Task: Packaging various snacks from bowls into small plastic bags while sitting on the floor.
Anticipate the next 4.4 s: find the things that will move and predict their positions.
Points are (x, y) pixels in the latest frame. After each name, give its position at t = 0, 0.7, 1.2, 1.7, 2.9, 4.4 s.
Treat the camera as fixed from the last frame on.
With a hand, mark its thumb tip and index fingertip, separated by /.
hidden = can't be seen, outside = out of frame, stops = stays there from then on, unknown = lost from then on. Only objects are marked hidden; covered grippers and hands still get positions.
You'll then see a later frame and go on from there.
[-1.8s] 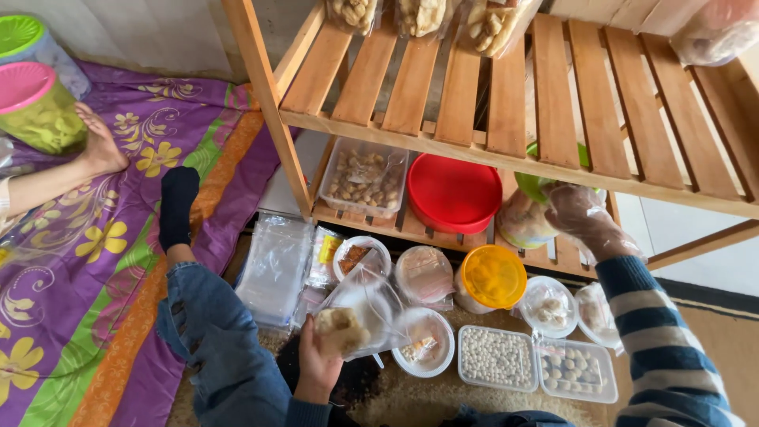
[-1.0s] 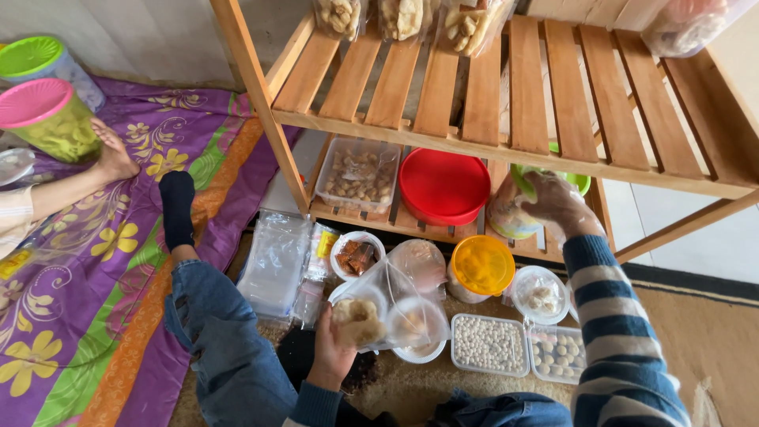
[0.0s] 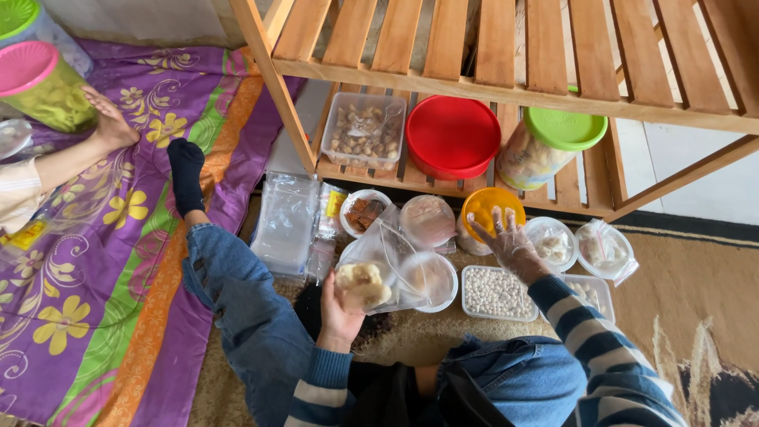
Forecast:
clear zip bag with snacks: (375, 275) (373, 276) (373, 273) (365, 266) (423, 284) (506, 334)
orange round lid: (492, 213) (495, 199) (468, 149) (460, 156) stops
golden fried snack piece: hidden hidden hidden hidden (535, 259) (489, 338)
left hand: (330, 267)/(349, 266) (327, 268)/(346, 268) (329, 266)/(345, 265) (322, 265)/(341, 262) (371, 271)/(388, 272) (459, 292)/(462, 289)
right hand: (501, 246)/(471, 222) (509, 217)/(493, 192) (485, 154)/(466, 143) (492, 185)/(494, 184) (537, 273)/(530, 243) (504, 347)/(490, 340)

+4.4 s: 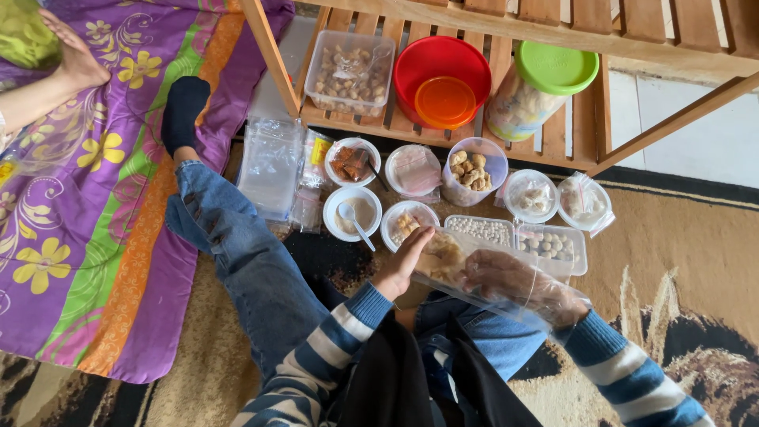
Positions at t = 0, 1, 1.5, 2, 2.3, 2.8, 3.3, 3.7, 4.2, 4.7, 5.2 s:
clear zip bag with snacks: (474, 268) (475, 274) (474, 272) (470, 271) (470, 269) (450, 243) (383, 203) (388, 202) (401, 199) (424, 217) (459, 214)
golden fried snack piece: hidden hidden hidden hidden hidden hidden hidden hidden (480, 147) (501, 179) (548, 181)
left hand: (432, 227)/(436, 228) (432, 230)/(436, 233) (428, 229)/(432, 230) (425, 231)/(429, 232) (442, 260)/(434, 232) (407, 232)/(408, 223) (354, 206)/(356, 210) (360, 199)/(362, 204) (368, 199)/(372, 202) (394, 215)/(386, 200) (405, 202)/(433, 207)
right hand: (469, 275)/(458, 270) (462, 277)/(449, 265) (455, 270)/(446, 265) (457, 274)/(444, 260) (454, 275)/(441, 273) (453, 244)/(430, 230) (490, 137)/(484, 125) (466, 148)/(453, 144) (473, 144)/(476, 138) (503, 184)/(494, 176) (536, 203)/(533, 183)

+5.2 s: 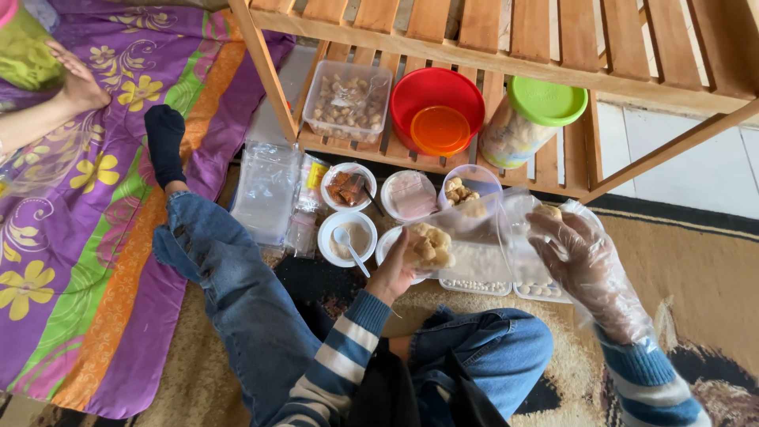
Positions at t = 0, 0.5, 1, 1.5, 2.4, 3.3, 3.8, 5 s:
clear zip bag with snacks: (457, 243) (462, 256) (474, 266) (485, 277) (479, 274) (435, 275) (282, 258) (290, 267)
orange round lid: (440, 130) (440, 130) (440, 130) (440, 130) (440, 130) (440, 130) (440, 130) (467, 195)
golden fried snack piece: (546, 215) (554, 282) (523, 280) (490, 280) hidden hidden hidden hidden
left hand: (404, 230)/(431, 235) (410, 232)/(435, 240) (414, 239)/(430, 230) (433, 251)/(443, 243) (445, 269)/(438, 238) (393, 248)/(402, 241) (248, 260)/(274, 253) (254, 264)/(275, 267)
right hand: (534, 236)/(531, 216) (541, 296)/(542, 289) (536, 298)/(519, 273) (493, 275)/(480, 269) (494, 276)/(476, 272) (457, 269)/(435, 256) (446, 164)/(445, 144) (459, 223)/(457, 208)

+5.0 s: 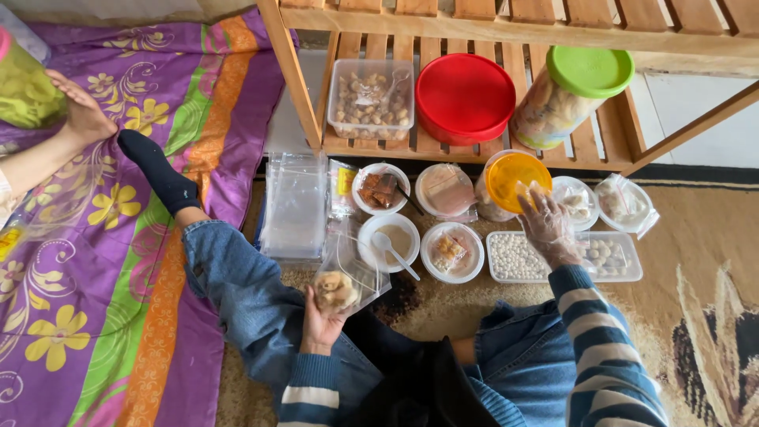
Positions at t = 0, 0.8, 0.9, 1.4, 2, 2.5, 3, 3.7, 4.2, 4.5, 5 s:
clear zip bag with snacks: (344, 280) (348, 279) (348, 279) (352, 280) (368, 279) (370, 278) (367, 280) (368, 281) (364, 282) (371, 283) (450, 298)
clear rectangular container lid: (606, 256) (606, 256) (606, 256) (606, 256) (603, 254) (605, 254) (605, 256) (537, 251) stops
left hand: (308, 282)/(328, 282) (311, 280)/(331, 282) (313, 280)/(331, 282) (316, 279)/(334, 280) (331, 281)/(354, 276) (333, 274)/(350, 277) (332, 276)/(349, 279) (338, 281)/(355, 276) (334, 280)/(350, 276) (342, 280)/(359, 276) (404, 277)/(421, 280)
right hand: (520, 212)/(518, 197) (501, 185)/(512, 161) (500, 184)/(512, 161) (573, 204)/(579, 187) (609, 287)/(615, 287) (615, 285)/(613, 280) (602, 276)/(614, 274) (626, 245)/(625, 252) (597, 250)/(601, 258) (639, 239)/(625, 239) (550, 276)/(547, 257)

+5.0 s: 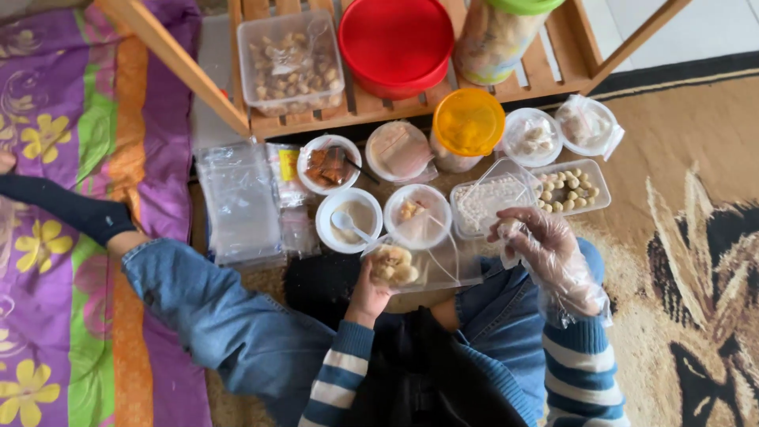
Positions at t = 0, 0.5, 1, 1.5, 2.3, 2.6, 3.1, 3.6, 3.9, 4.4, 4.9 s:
clear rectangular container lid: (498, 196) (498, 196) (498, 196) (503, 192) (594, 188) (591, 190) (612, 183) (612, 183) (612, 183) (587, 173) (578, 175)
small round snack balls: (503, 230) (443, 257) hidden hidden hidden hidden hidden hidden hidden hidden hidden
left hand: (367, 254)/(385, 252) (381, 255)/(395, 257) (371, 256)/(391, 255) (369, 251)/(390, 257) (371, 252)/(391, 258) (374, 252)/(394, 257) (379, 258)/(400, 259) stops
right hand: (500, 234)/(495, 214) (431, 274)/(430, 255) (512, 205)/(527, 175) (495, 220)/(482, 207) (554, 190)/(569, 173) (540, 166)/(553, 176) (552, 151)/(551, 143) (555, 138)/(576, 105) (571, 133)/(606, 124) (590, 154)/(604, 156) (585, 151)/(624, 150)

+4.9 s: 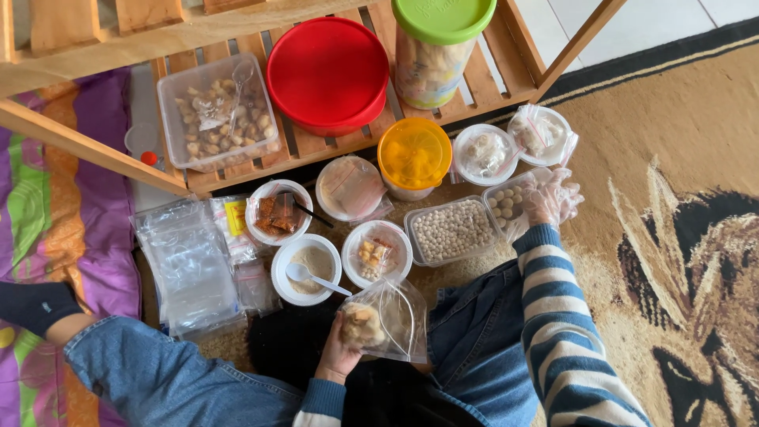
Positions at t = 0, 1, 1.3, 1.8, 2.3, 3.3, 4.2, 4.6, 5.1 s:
clear zip bag with snacks: (379, 323) (325, 325) (326, 329) (329, 334) (331, 334) (355, 323) (331, 289) (366, 281) (362, 296)
small clear snack packet: hidden hidden hidden hidden hidden hidden hidden (481, 187) (487, 246)
left hand: (339, 312)/(362, 306) (290, 313)/(319, 297) (292, 318)/(320, 301) (286, 320)/(318, 308) (287, 322)/(320, 306) (314, 314)/(341, 299) (276, 310)/(301, 299) (298, 316)/(297, 288) (300, 334)/(299, 306)
right hand: (528, 176)/(568, 169) (477, 187)/(529, 162) (459, 209)/(479, 171) (446, 275)/(415, 218) (446, 275)/(418, 215) (522, 172)/(516, 169) (448, 212)/(461, 189) (474, 201)/(475, 189) (513, 255)/(517, 236)

